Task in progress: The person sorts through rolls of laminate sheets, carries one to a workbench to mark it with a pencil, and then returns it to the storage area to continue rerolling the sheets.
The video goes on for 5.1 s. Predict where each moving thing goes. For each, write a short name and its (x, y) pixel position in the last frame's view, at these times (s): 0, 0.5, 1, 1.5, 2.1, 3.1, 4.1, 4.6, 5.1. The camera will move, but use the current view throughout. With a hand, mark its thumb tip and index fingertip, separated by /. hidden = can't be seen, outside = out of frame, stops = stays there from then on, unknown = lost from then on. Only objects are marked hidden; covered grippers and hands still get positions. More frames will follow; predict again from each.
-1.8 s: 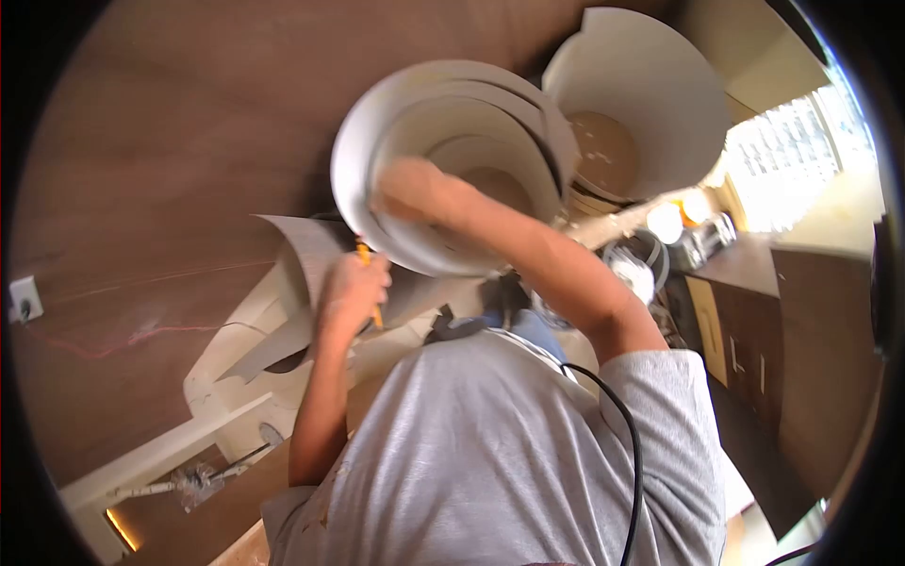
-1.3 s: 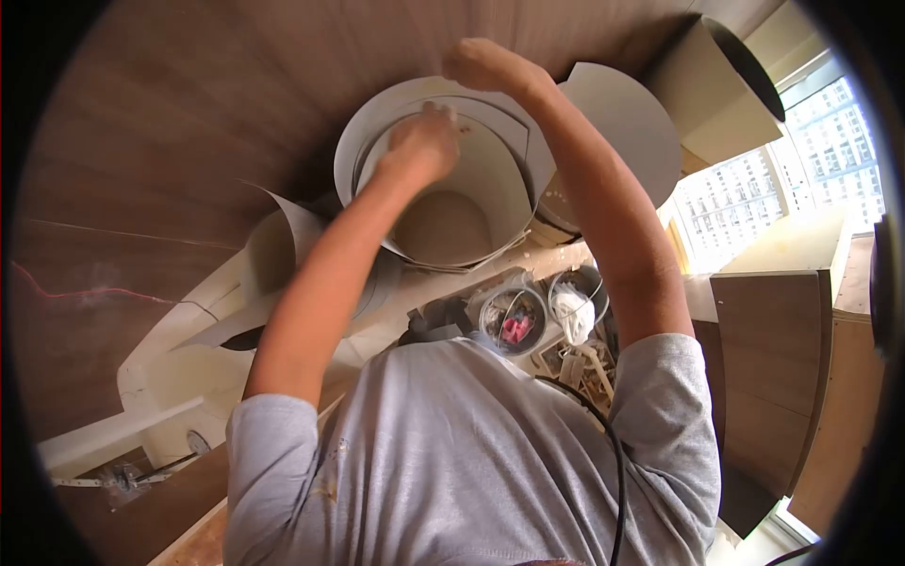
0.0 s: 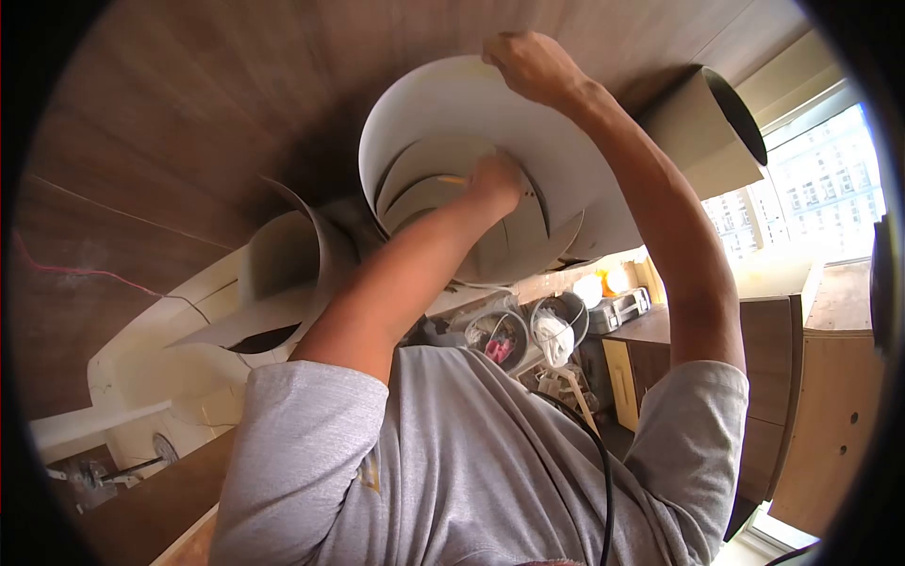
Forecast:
white laminate sheet with QR sticker: (467, 99) (492, 106) (498, 116) (507, 131) (508, 142) (505, 144) (470, 105) (467, 97) (464, 104)
yellow pencil: (452, 180) (443, 179) (445, 250) (449, 356) (440, 347) (460, 344) (455, 296) (452, 277) (456, 274)

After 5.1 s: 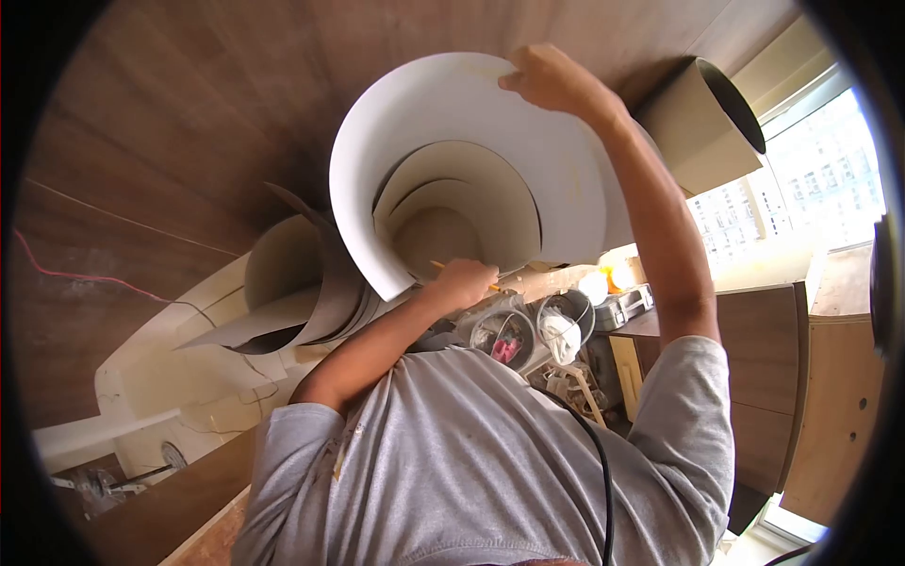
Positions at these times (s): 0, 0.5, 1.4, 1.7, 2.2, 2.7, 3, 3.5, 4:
white laminate sheet with QR sticker: (460, 103) (572, 175) (736, 351) (752, 398) (729, 373) (701, 359) (685, 395) (703, 434) (707, 453)
yellow pencil: (460, 273) (505, 229) (624, 114) (726, 142) (756, 119) (781, 121) (804, 148) (836, 225) (858, 285)

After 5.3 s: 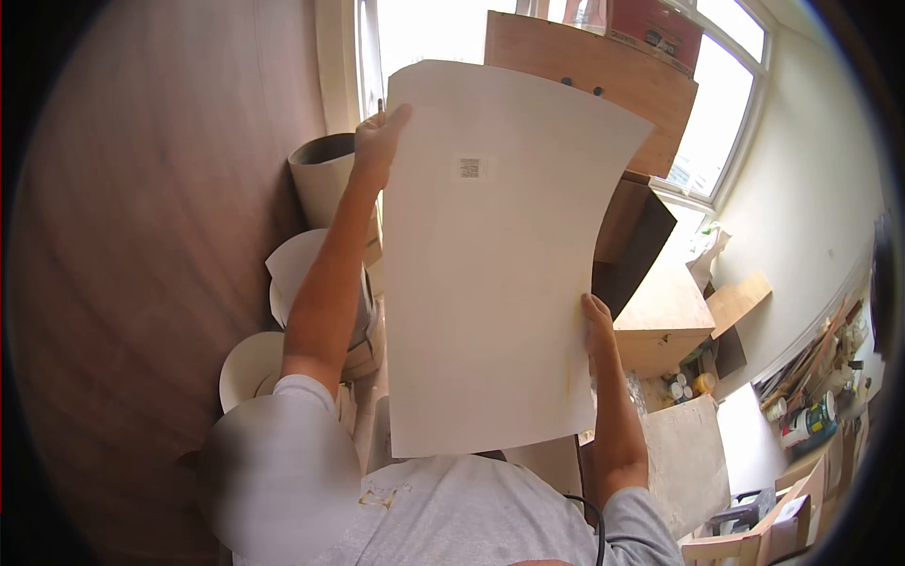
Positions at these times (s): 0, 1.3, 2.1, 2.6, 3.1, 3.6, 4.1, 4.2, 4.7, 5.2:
white laminate sheet with QR sticker: (495, 262) (611, 349) (734, 399) (766, 425) (811, 443) (810, 487) hidden hidden hidden hidden
yellow pencil: (380, 108) hidden hidden hidden (848, 314) (831, 360) (803, 508) (796, 531) hidden hidden
left hand: (407, 104)/(405, 122) (611, 171)/(600, 165) (696, 175)/(700, 159) (778, 216)/(771, 209) (856, 330)/(849, 324) (839, 370)/(831, 372) unknown
right hand: (585, 292)/(572, 292) (670, 404)/(659, 401) (781, 455)/(791, 451) (765, 530)/(769, 524) unknown

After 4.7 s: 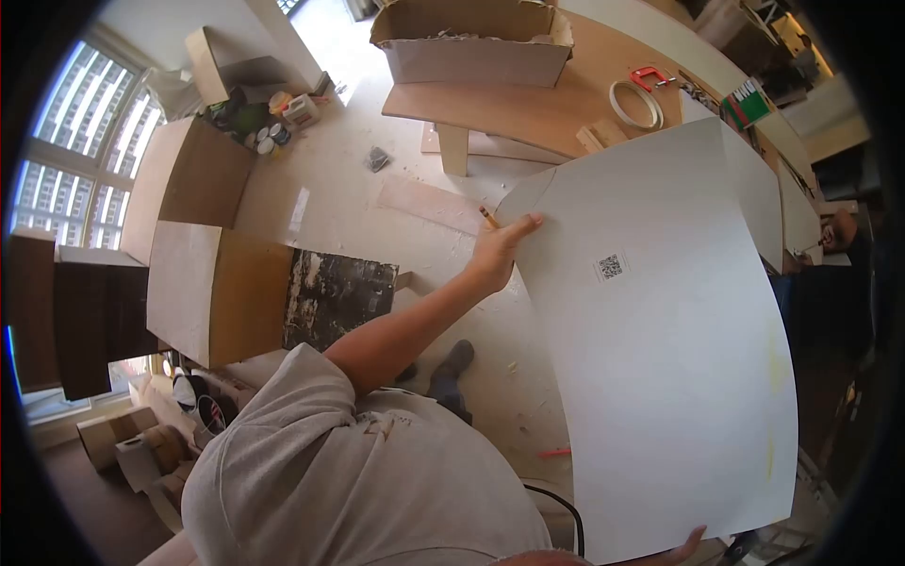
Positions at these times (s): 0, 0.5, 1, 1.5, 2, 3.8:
white laminate sheet with QR sticker: (672, 347) (549, 57) outside outside outside outside
yellow pencil: (489, 218) (323, 149) (217, 118) (203, 127) (247, 92) outside
left hand: (537, 213)/(532, 203) (299, 54)/(305, 53) (227, 80)/(228, 84) (209, 100)/(214, 100) (243, 73)/(246, 78) outside
right hand: (712, 501)/(708, 480) (809, 218)/(780, 198) outside outside outside unknown

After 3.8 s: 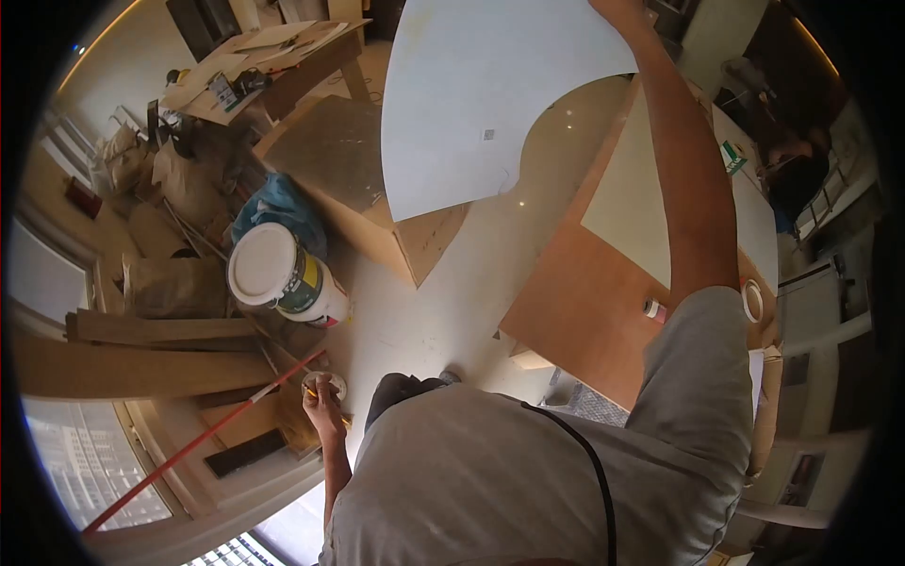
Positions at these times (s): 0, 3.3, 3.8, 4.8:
white laminate sheet with QR sticker: (481, 78) hidden outside outside

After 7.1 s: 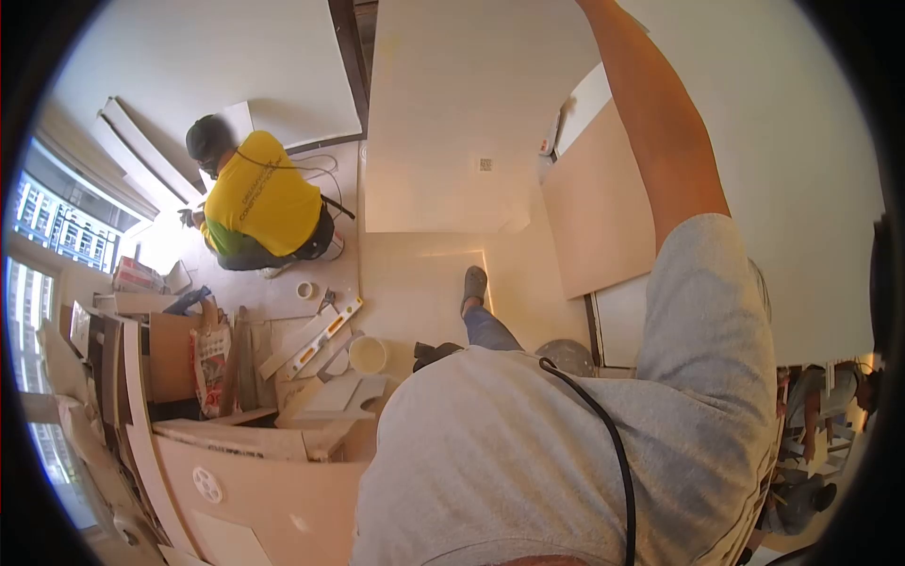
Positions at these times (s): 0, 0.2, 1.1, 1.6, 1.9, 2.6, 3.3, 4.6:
yellow pencil: hidden hidden (349, 97) outside outside outside outside outside

